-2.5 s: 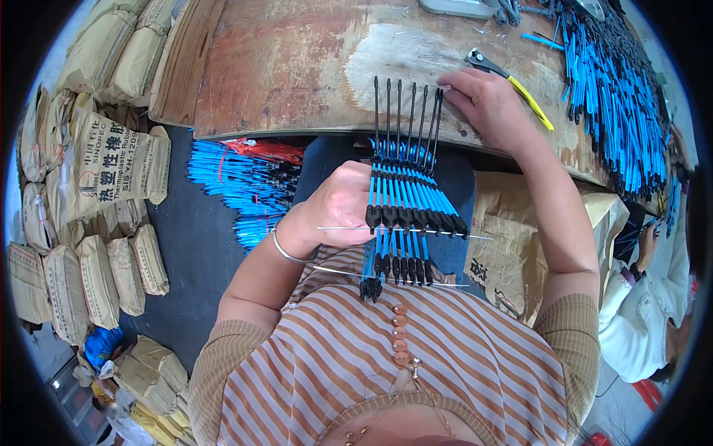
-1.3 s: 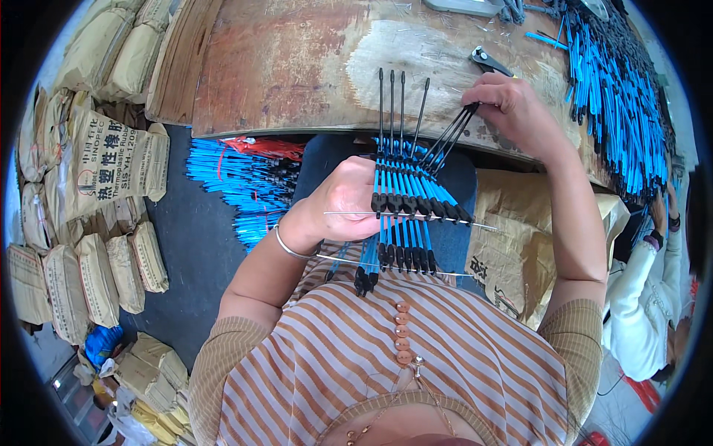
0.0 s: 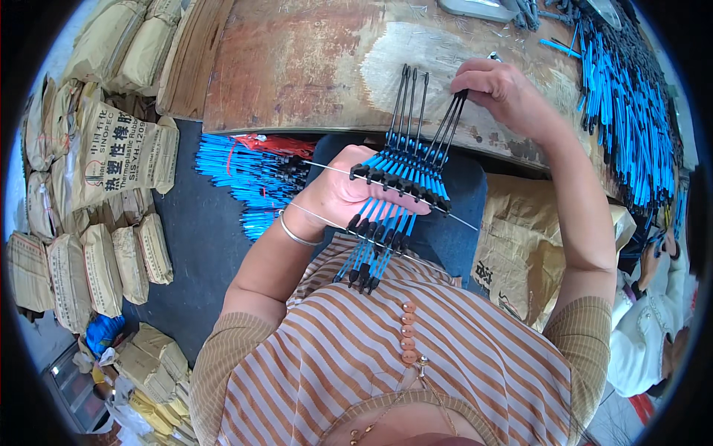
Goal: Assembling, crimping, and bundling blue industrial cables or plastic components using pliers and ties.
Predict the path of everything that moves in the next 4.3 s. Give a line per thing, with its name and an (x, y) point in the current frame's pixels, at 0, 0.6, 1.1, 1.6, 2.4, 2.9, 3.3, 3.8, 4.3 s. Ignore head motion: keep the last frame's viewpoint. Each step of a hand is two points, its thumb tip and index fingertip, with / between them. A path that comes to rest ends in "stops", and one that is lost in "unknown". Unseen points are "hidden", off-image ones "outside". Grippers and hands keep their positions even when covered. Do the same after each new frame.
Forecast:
right hand: (473, 95)/(456, 87) (478, 95)/(460, 92) (477, 92)/(459, 90) (476, 90)/(458, 87) (471, 86)/(453, 85) (455, 83)/(406, 67) (449, 82)/(394, 65) (449, 85)/(411, 69) (462, 90)/(445, 80)

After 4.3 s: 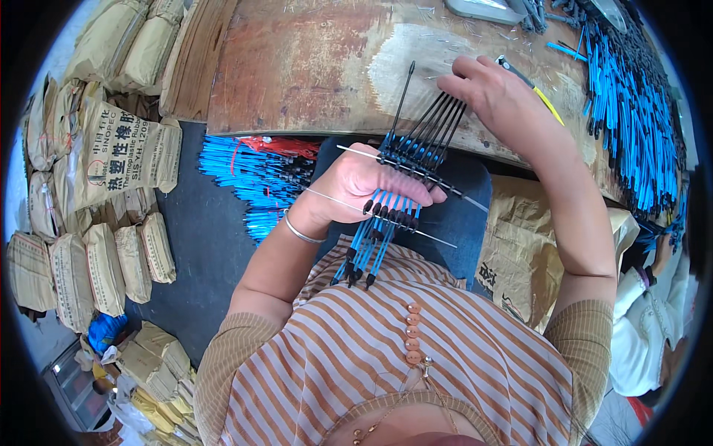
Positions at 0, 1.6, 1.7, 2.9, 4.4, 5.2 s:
bundle of blue and black umbrella ribs: (405, 176) (410, 268) (409, 264) (407, 214) (415, 184) (421, 185)
right hand: (470, 94)/(453, 84) (432, 192)/(403, 185) (428, 199)/(400, 192) (390, 213)/(428, 171) (404, 175)/(419, 160) (405, 175)/(425, 158)

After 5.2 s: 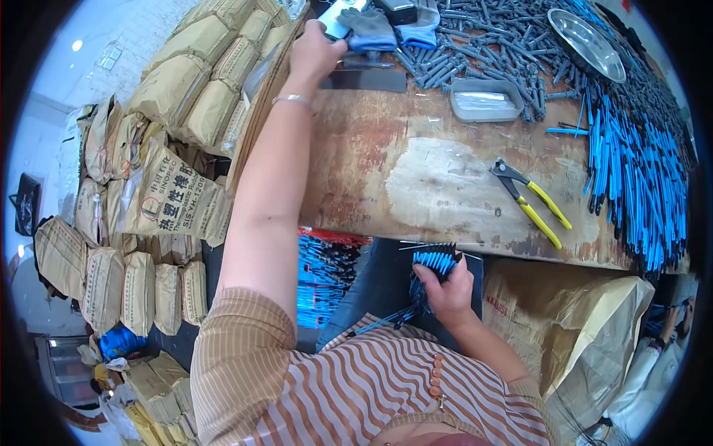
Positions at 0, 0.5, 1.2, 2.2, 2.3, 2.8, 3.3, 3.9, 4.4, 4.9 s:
bundle of blue and black umbrella ribs: (429, 279) (414, 296) (408, 287) (403, 282) (402, 284) (401, 285) (399, 284) (394, 292) (394, 305) (401, 281)
gray notched plastic hub: hidden (354, 117) (377, 238) (378, 238) (377, 239) (372, 249) (372, 251) (364, 258) (372, 268) (386, 227)
left hand: (340, 45)/(324, 33) (357, 135)/(359, 118) (366, 240)/(382, 212) (387, 265)/(379, 225) (386, 264)/(378, 223) (378, 272)/(371, 235) (374, 276)/(371, 246) (363, 276)/(367, 246) (367, 281)/(382, 253) (386, 266)/(364, 227)
right hand: (416, 270)/(434, 255) (407, 287)/(418, 275) (400, 277)/(418, 261) (393, 273)/(414, 258) (394, 276)/(410, 260) (389, 280)/(408, 261) (390, 274)/(404, 259) (388, 273)/(397, 271) (390, 279)/(392, 286) (400, 258)/(396, 258)

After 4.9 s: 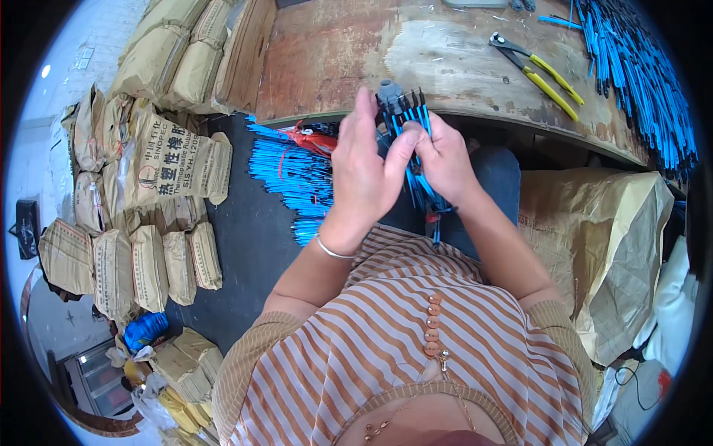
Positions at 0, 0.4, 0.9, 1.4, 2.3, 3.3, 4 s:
bundle of blue and black umbrella ribs: (414, 152) (409, 160) (394, 168) (393, 177) (389, 195) (379, 195) (414, 200)
gray notched plastic hub: (389, 94) (381, 102) (360, 114) (357, 124) (355, 153) (337, 158) (402, 146)
left hand: (396, 132)/(365, 90) (393, 122)/(369, 94) (373, 137)/(354, 102) (365, 137)/(366, 111) (382, 168)/(378, 137) (366, 154)/(363, 150) (436, 165)/(440, 147)
right hand: (409, 128)/(405, 133) (400, 142)/(406, 135) (391, 142)/(399, 142) (383, 152)/(394, 153) (392, 173)/(390, 168) (394, 181)/(389, 173) (545, 71)/(551, 52)

